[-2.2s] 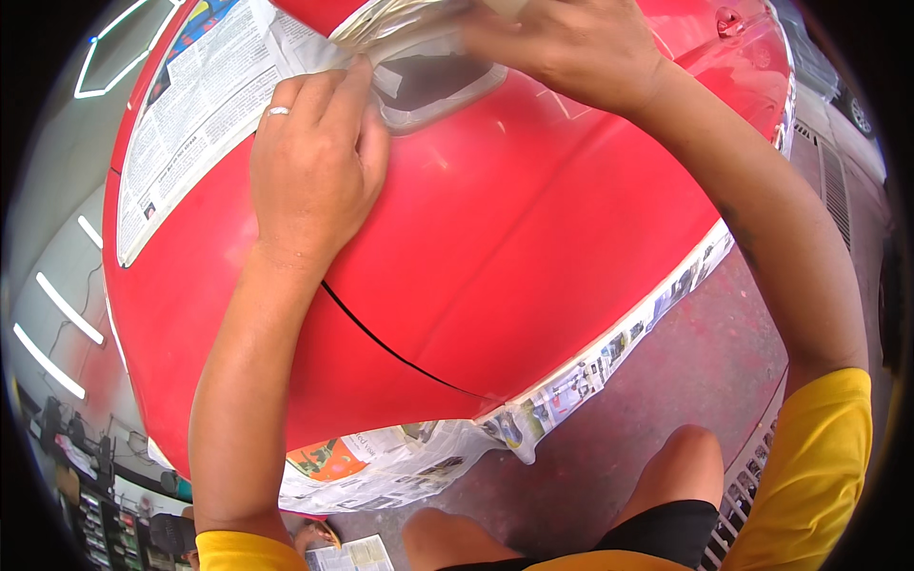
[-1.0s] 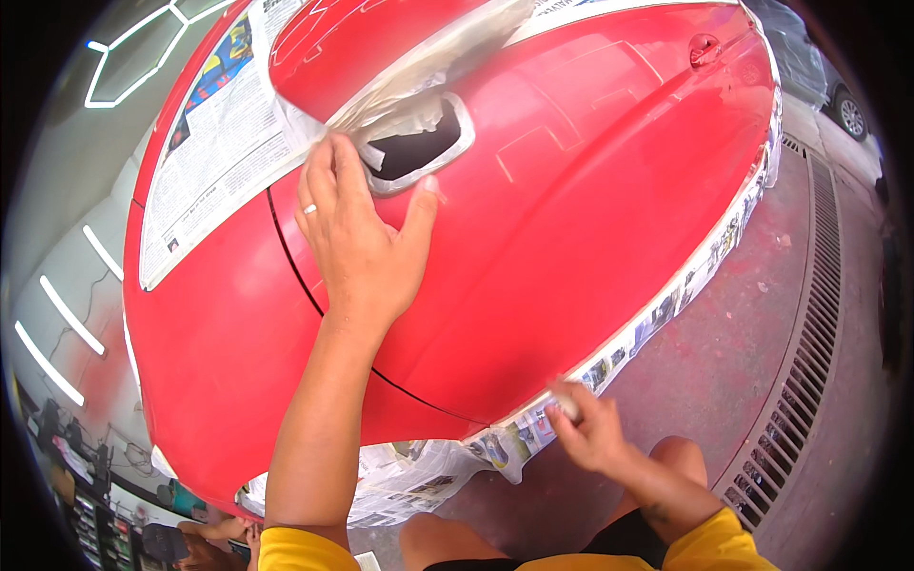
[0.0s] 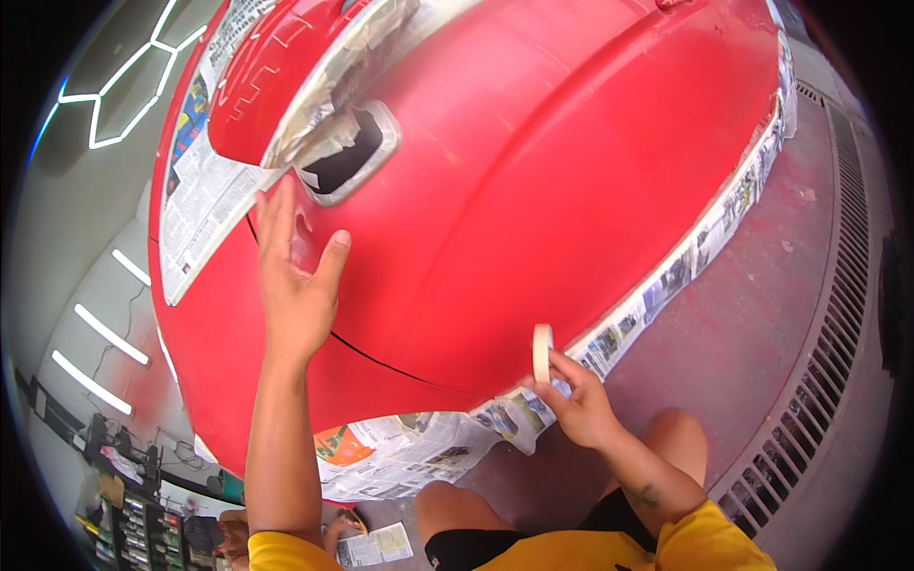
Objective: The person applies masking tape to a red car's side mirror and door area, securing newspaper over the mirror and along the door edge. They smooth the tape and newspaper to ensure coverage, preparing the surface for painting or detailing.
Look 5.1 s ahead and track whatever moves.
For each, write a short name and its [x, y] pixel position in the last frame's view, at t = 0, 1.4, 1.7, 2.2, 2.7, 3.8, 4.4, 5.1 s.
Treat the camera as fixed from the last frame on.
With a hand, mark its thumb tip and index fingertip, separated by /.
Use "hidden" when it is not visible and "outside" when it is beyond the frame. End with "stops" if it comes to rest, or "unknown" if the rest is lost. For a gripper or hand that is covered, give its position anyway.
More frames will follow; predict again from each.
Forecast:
roll of masking tape: [543, 355] [463, 381] [426, 301] [416, 251] [418, 251] [448, 243] [441, 234] [482, 399]
left hand: [344, 242]/[298, 180] [444, 390]/[437, 386] [352, 280]/[350, 281] [314, 159]/[317, 153] [315, 159]/[317, 154] [340, 183]/[318, 158] [356, 191]/[310, 165] [359, 195]/[299, 163]
right hand: [536, 388]/[535, 348] [479, 418]/[456, 385] [440, 344]/[418, 309] [409, 282]/[387, 240] [411, 284]/[392, 239] [422, 263]/[406, 225] [415, 249]/[402, 218] [490, 416]/[482, 372]

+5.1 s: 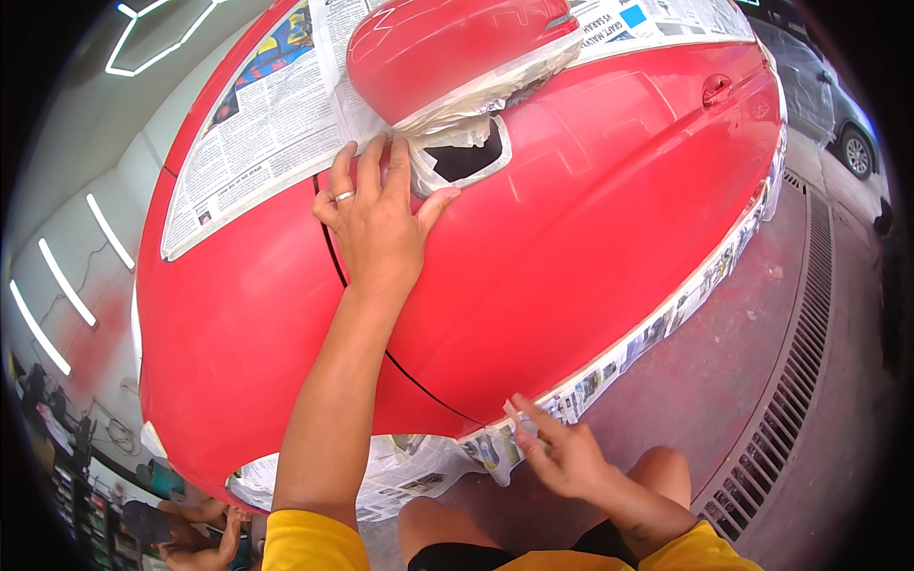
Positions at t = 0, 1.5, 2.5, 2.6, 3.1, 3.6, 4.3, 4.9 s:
roll of masking tape: [518, 420] [561, 152] hidden hidden [605, 146] [599, 305] [588, 169] [560, 162]
left hand: [441, 196]/[394, 141] [413, 150]/[415, 157] [486, 219]/[476, 154] [487, 216]/[476, 150] [504, 207]/[485, 133] [473, 264]/[442, 213] [424, 170]/[425, 173] [413, 166]/[396, 163]
right hand: [525, 436]/[521, 394] [565, 174]/[529, 155] [536, 151]/[500, 144] [534, 152]/[507, 146] [578, 178]/[573, 170] [612, 335]/[611, 288] [568, 178]/[568, 152] [548, 161]/[552, 139]

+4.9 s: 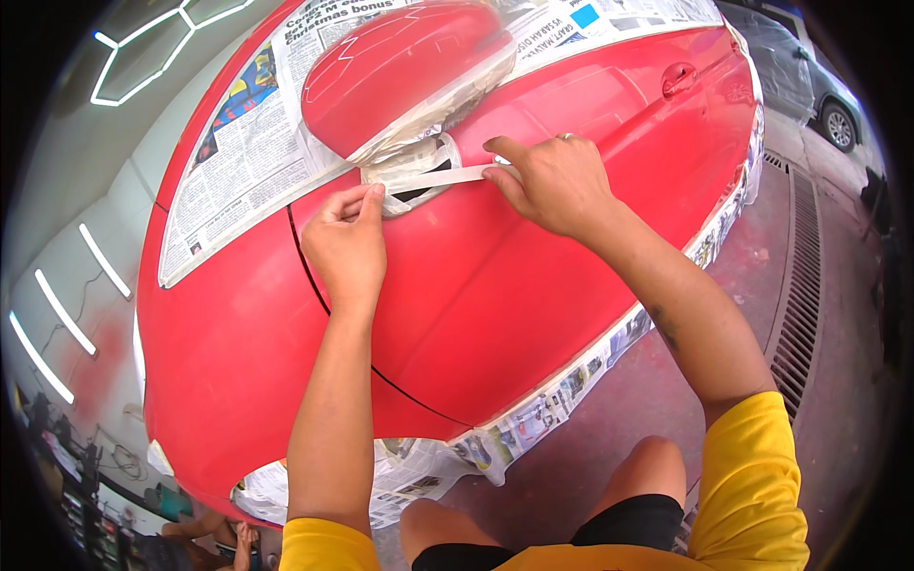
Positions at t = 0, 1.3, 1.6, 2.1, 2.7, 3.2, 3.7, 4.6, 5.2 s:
roll of masking tape: [507, 170] hidden [623, 277] [498, 296] [500, 184] [493, 178] [505, 169] [563, 215] [562, 297]
left hand: [372, 189]/[358, 187] [471, 230]/[451, 156] [481, 270]/[455, 207] [443, 291]/[445, 290] [381, 205]/[379, 211] [380, 204]/[372, 209] [441, 245]/[380, 193] [484, 227]/[447, 164] [444, 243]/[371, 178]
right hand: [494, 171]/[498, 149] [496, 156]/[509, 156] [601, 255]/[607, 267] [489, 305]/[479, 269] [509, 197]/[474, 185] [503, 189]/[471, 182] [509, 187]/[479, 175] [542, 237]/[540, 222] [561, 320]/[562, 255]

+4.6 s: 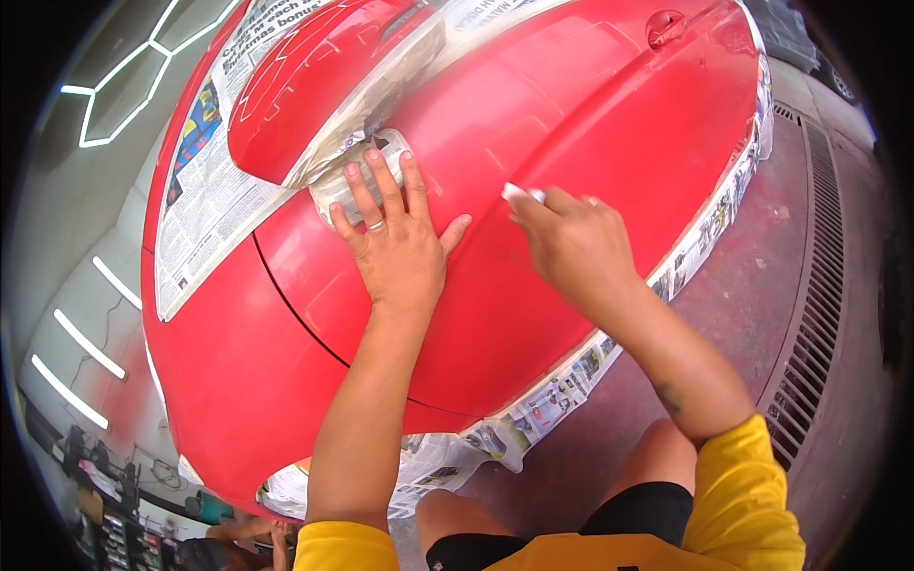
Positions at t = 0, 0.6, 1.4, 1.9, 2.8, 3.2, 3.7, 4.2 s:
roll of masking tape: [536, 198] [536, 296] [440, 209] [446, 167] [536, 391] [538, 384] [540, 375] [543, 366]
left hand: [459, 218]/[405, 159] [410, 244]/[322, 192] [358, 233]/[360, 233] [344, 219]/[335, 216] [398, 219]/[371, 197] [380, 200]/[346, 233] [359, 201]/[324, 234] [430, 319]/[406, 300]
right hand: [514, 225]/[511, 209] [538, 321]/[532, 247] [463, 227]/[413, 220] [448, 187]/[398, 185] [528, 407]/[512, 390] [530, 448]/[522, 437] [528, 445]/[527, 412] [533, 393]/[532, 381]

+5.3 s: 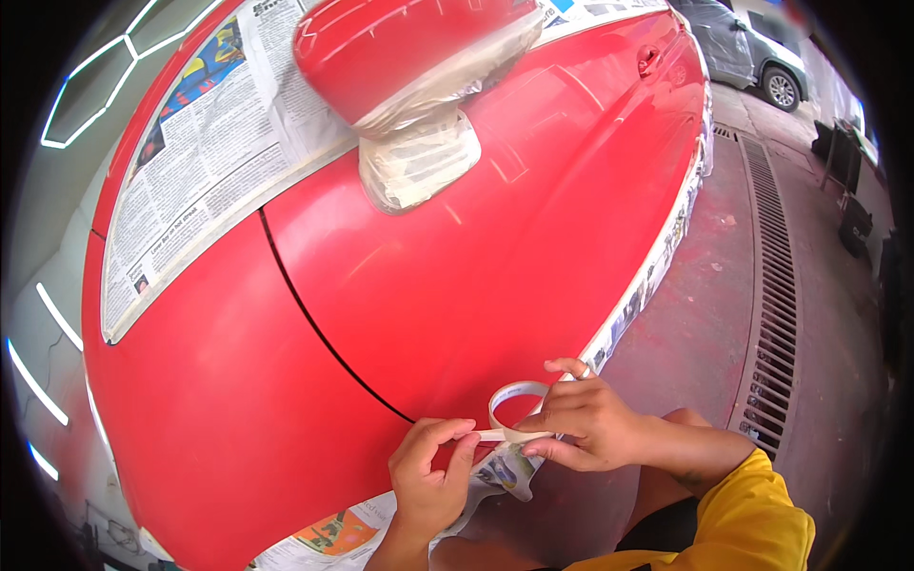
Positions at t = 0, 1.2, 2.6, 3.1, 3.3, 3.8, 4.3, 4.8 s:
roll of masking tape: [523, 411] [629, 107] [481, 182] hidden hidden hidden hidden [560, 249]
left hand: [474, 437]/[465, 422] [538, 219]/[523, 232] [410, 150]/[391, 165] [406, 148]/[392, 158] [402, 155]/[389, 165] [388, 154]/[366, 167] [329, 192]/[337, 236] [537, 254]/[495, 235]
right hand: [531, 451]/[518, 431] [588, 114]/[580, 89] [494, 179]/[430, 129] [471, 169]/[416, 134] [467, 168]/[413, 138] [466, 160]/[409, 155] [474, 274]/[410, 169] [590, 289]/[519, 191]

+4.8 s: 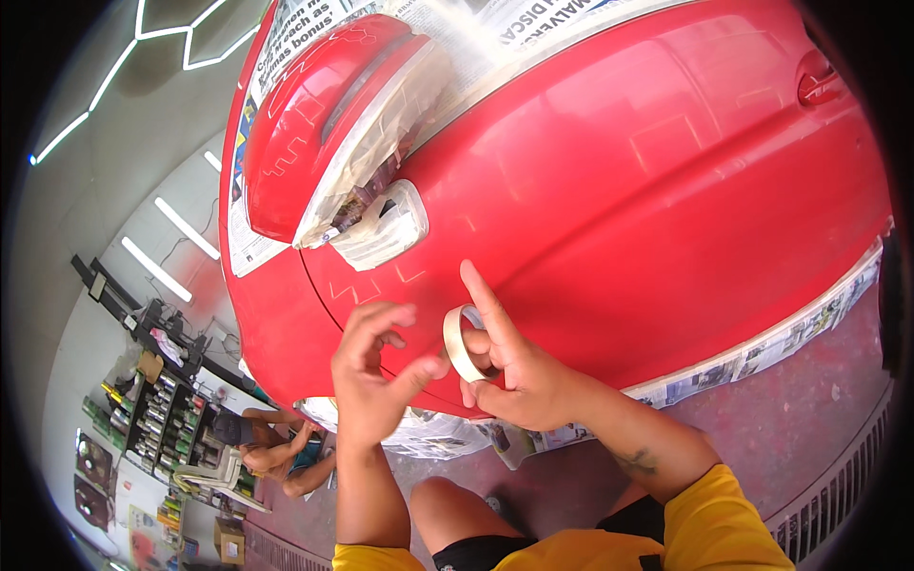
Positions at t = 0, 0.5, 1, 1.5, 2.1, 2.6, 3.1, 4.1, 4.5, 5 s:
roll of masking tape: [467, 343] [470, 335] [468, 318] [530, 237] [497, 192] [481, 197] [503, 175] [513, 186] [552, 233] [521, 313]
left hand: [429, 342]/[401, 316] [447, 372]/[432, 338] [420, 375]/[415, 368] [382, 358]/[366, 369] [380, 227]/[375, 235] [377, 228]/[373, 237] [364, 234]/[350, 263] [373, 232]/[353, 265] [393, 234]/[368, 268] [468, 310]/[446, 290]
right hand: [476, 388]/[470, 268] [469, 387]/[437, 284] [471, 393]/[410, 332] [493, 271]/[463, 235] [438, 228]/[418, 196] [424, 228]/[413, 192] [437, 220]/[430, 185] [444, 238]/[425, 185] [476, 273]/[454, 211] [516, 362]/[546, 246]

